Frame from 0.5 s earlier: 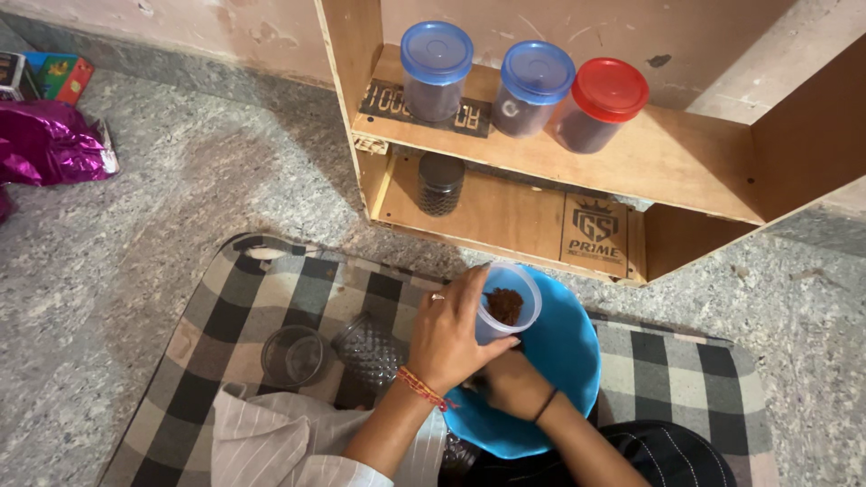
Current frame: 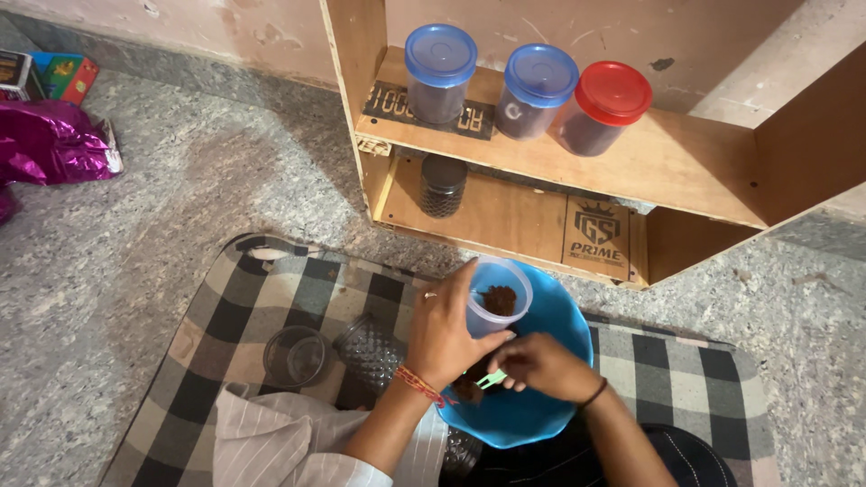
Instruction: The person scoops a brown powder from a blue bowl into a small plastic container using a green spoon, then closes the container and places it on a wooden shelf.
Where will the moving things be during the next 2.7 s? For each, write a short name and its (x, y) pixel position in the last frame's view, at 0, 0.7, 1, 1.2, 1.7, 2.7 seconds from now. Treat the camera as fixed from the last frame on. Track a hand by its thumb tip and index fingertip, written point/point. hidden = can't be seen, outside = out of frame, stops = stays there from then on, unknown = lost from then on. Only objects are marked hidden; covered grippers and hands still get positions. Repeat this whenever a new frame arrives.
clear plastic container: (497, 298) (497, 316) (496, 308) (496, 306) (495, 296) (504, 298)
small green spoon: (490, 379) (527, 301) (519, 289) (510, 299) (558, 268) hidden
left hand: (507, 336)/(472, 260) (490, 350)/(484, 271) (496, 348)/(478, 267) (495, 346)/(479, 268) (502, 333)/(471, 262) (511, 327)/(476, 257)
right hand: (514, 371)/(493, 371) (548, 311)/(543, 298) (549, 307)/(539, 293) (547, 310)/(531, 296) (571, 292)/(577, 276) (497, 353)/(501, 354)

